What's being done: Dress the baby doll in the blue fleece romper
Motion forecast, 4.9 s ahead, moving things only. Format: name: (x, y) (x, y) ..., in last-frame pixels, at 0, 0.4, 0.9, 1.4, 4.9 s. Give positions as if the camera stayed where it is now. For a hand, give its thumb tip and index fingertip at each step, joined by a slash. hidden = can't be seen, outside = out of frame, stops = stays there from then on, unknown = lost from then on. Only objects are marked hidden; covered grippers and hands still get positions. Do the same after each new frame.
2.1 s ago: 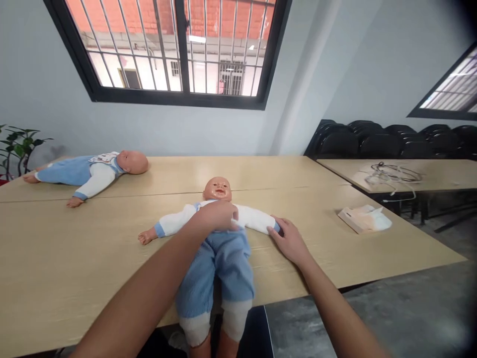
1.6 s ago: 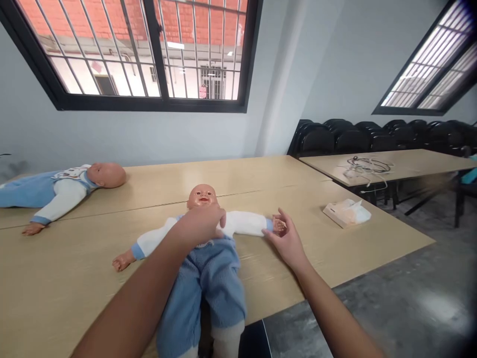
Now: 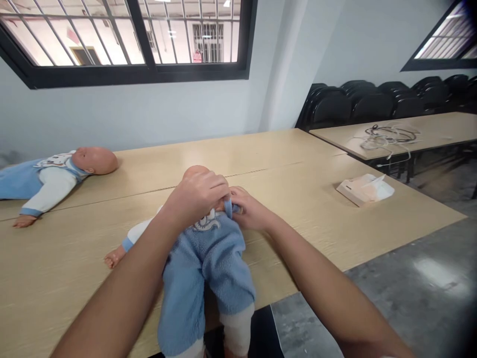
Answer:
baby doll in blue and white romper: (203, 239) (201, 240) (197, 245) (198, 244) (218, 235)
left hand: (222, 193)/(223, 199) (218, 192)/(216, 197) (218, 216)/(222, 214) (230, 210)/(232, 205) (269, 237)/(265, 233)
right hand: (225, 213)/(215, 206) (229, 204)/(221, 204) (232, 196)/(224, 197) (233, 196)/(223, 199) (244, 200)/(233, 198)

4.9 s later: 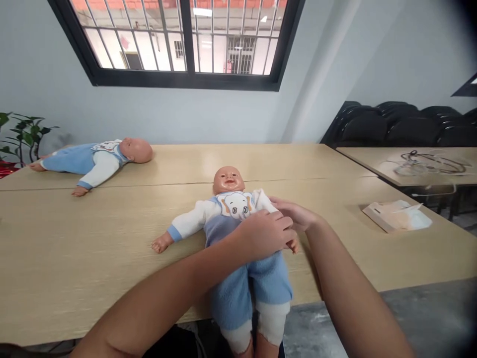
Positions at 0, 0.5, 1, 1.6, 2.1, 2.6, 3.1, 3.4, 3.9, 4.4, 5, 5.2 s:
baby doll in blue and white romper: (241, 233) (242, 232) (235, 231) (233, 240) (233, 246) (233, 253) (232, 252) (231, 248) (230, 240) (231, 240) (233, 245) (232, 245)
left hand: (292, 242)/(288, 239) (213, 211)/(213, 196) (189, 224)/(183, 217) (192, 341)/(196, 327) (206, 351)/(214, 346) (204, 351)/(207, 340) (214, 355)/outside (175, 355)/(181, 343) (263, 334)/(261, 324) (257, 341)/(259, 337) (251, 340)/(248, 340) (254, 347)/(249, 352)
right hand: (269, 205)/(257, 201) (270, 208)/(259, 200) (278, 196)/(276, 189) outside outside outside outside outside outside/(273, 349) outside/(262, 333) outside outside

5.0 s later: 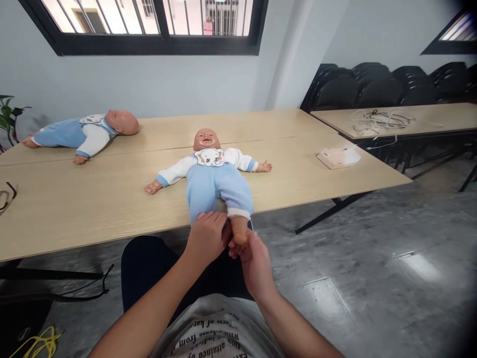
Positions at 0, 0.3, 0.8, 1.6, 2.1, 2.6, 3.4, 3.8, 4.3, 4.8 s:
baby doll in blue and white romper: (213, 176) (213, 177) (211, 169) (204, 150) (204, 150) (204, 150) (204, 150) (204, 150) (205, 156) (204, 156)
left hand: (226, 223)/(225, 225) (227, 225)/(225, 230) (209, 201)/(215, 186) (193, 153)/(196, 153) (190, 156)/(194, 157) (191, 155)/(192, 153) (198, 189)/(194, 191) (197, 164)/(197, 169) (234, 139)/(234, 143) (231, 143)/(231, 146)
right hand: (252, 231)/(236, 234) (252, 229)/(237, 236) (230, 203)/(232, 196) (230, 195)/(224, 193) unknown

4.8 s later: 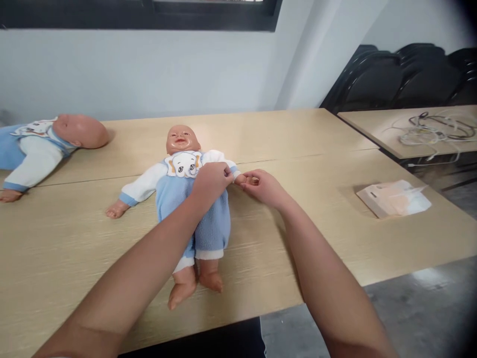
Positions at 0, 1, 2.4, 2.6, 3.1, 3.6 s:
left hand: (229, 175)/(229, 178) (234, 178)/(226, 184) (137, 190)/(129, 183) (136, 185)/(137, 178) (173, 187)/(167, 166) (161, 189)/(161, 172)
right hand: (242, 183)/(242, 182) (246, 166)/(245, 174) (238, 180)/(242, 175) (239, 177)/(244, 172) (211, 182)/(210, 165) (204, 183)/(199, 179)

